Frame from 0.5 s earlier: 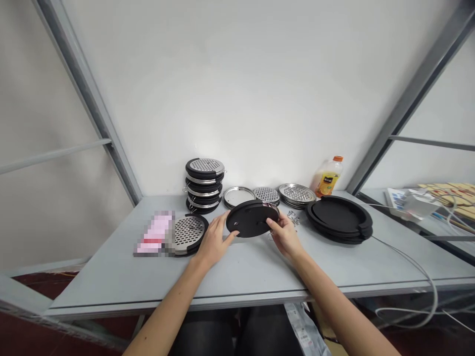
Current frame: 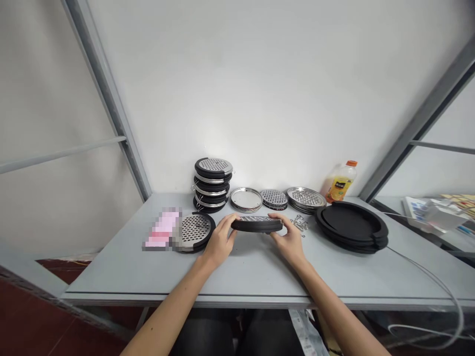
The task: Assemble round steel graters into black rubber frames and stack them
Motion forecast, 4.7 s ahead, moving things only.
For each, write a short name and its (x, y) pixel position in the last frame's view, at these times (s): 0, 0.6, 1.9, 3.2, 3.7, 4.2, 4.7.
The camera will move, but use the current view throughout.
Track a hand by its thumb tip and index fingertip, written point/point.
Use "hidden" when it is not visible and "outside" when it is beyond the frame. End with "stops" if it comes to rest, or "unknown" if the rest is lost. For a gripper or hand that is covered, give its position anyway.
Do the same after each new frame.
round steel grater in black rubber frame: (257, 223) (257, 223) (265, 218) (216, 220) stops
round steel grater in black rubber frame: (194, 230) (193, 231) hidden (212, 239) stops
left hand: (235, 228)/(241, 217) (205, 247)/(206, 232) unknown
right hand: (269, 228)/(270, 216) (276, 227)/(273, 222) (271, 225)/(277, 223) (226, 228)/(220, 226) (223, 244)/(226, 214) (223, 243)/(230, 212) (224, 243)/(231, 212)

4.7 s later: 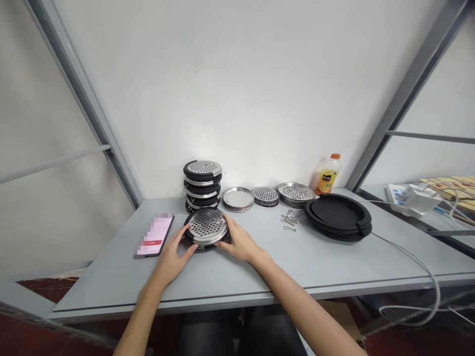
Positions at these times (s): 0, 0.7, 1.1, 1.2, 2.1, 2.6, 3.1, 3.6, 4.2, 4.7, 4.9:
plain round steel tray: (238, 197) (238, 197) (238, 197) (238, 197) (239, 197) (252, 208) (251, 228) (249, 231) stops
flat perforated steel disc: (265, 194) (265, 194) (265, 194) (265, 194) (265, 194) (265, 194) (265, 194) (265, 194) (262, 193) (268, 186) (272, 184)
left hand: (195, 244)/(190, 224) (194, 243)/(190, 222) (197, 247)/(185, 222) (198, 248)/(186, 223) (197, 249)/(185, 224) (193, 248)/(183, 226) (188, 259)/(187, 244) (254, 266)/(252, 243) stops
right hand: (217, 245)/(222, 213) (261, 216)/(265, 199) (270, 212)/(270, 201) (265, 211)/(262, 199) (245, 205)/(243, 206) (270, 222)/(265, 219) (272, 240)/(265, 237) (272, 227)/(267, 227) (265, 199)/(265, 194) (275, 188)/(272, 185) (283, 187)/(279, 183)

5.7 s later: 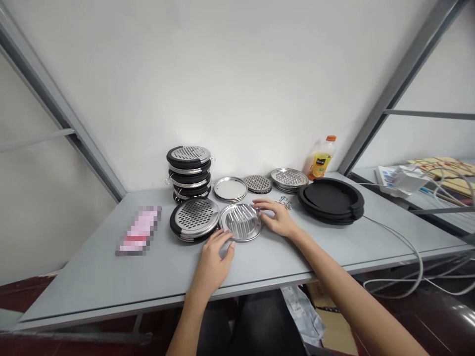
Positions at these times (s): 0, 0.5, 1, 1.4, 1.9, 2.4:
left hand: (231, 243)/(236, 234) (222, 237)/(228, 227) (233, 244)/(237, 230) (238, 248)/(241, 234) stops
right hand: (260, 212)/(252, 207) (263, 211)/(255, 203) (254, 215)/(247, 213) (254, 215)/(247, 214) (253, 216)/(248, 213) (252, 218)/(245, 216)

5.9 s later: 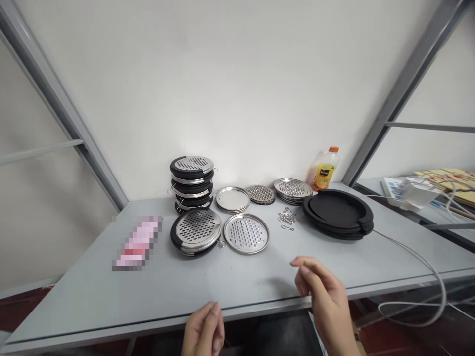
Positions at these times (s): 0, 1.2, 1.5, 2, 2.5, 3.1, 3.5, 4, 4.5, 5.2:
small metal hook: (287, 227) (285, 226) (283, 225) (263, 201) (259, 203) (264, 210) (270, 210) (272, 211) hidden hidden
right hand: (300, 264)/(291, 264) (287, 229)/(284, 227) (285, 229)/(282, 225) (262, 202)/(261, 202) (260, 204)/(258, 202) (266, 214)/(261, 211) (274, 213)/(268, 211) (275, 214)/(270, 211) (262, 223)/(257, 221) (264, 227)/(257, 224)

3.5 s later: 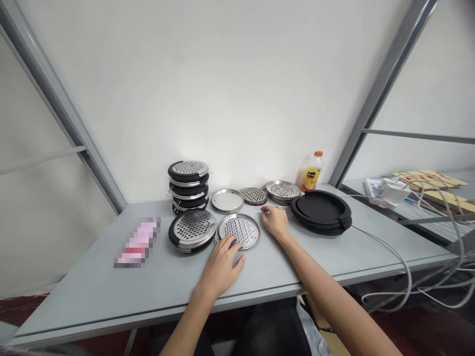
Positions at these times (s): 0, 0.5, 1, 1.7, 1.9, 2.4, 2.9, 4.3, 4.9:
rimmed perforated steel grater lid: (283, 189) (283, 189) (283, 189) (283, 189) (283, 189) (281, 187) (267, 178) (257, 208) (245, 224)
left hand: (242, 256)/(245, 247) (241, 256)/(244, 247) (239, 254)/(244, 247) (238, 254)/(242, 239) (238, 253)/(242, 240) (237, 252)/(241, 242) (231, 243)/(235, 234) (252, 240)/(233, 199) (246, 248)/(222, 217)
right hand: (265, 213)/(261, 210) (267, 213)/(262, 211) (254, 221)/(250, 220) (256, 225)/(250, 223) (258, 212)/(253, 210) (277, 194)/(274, 194) (268, 179)/(265, 180) (272, 200)/(269, 204) (259, 211)/(256, 209)

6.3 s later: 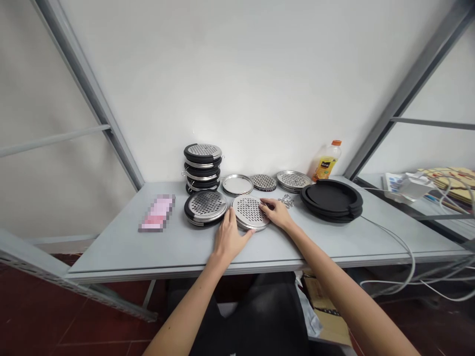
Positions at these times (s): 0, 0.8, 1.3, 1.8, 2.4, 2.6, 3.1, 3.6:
plain round steel tray: (253, 229) (253, 229) (253, 229) (253, 229) (253, 229) (253, 229) (259, 233) (263, 212)
rimmed perforated steel grater lid: (250, 212) (251, 212) (252, 213) (252, 213) (251, 214) (252, 214) (255, 217) (263, 208)
left hand: (252, 229)/(234, 206) (250, 230)/(236, 209) (252, 231)/(238, 210) (252, 229)/(240, 210) (253, 229)/(243, 215) (254, 234)/(244, 215) (256, 233)/(260, 223) (247, 216)/(253, 208)
right hand: (261, 205)/(258, 201) (259, 205)/(257, 198) (263, 204)/(259, 199) (261, 204)/(258, 199) (263, 206)/(256, 201) (263, 207)/(256, 203) (273, 206)/(262, 206) (276, 211)/(271, 204)

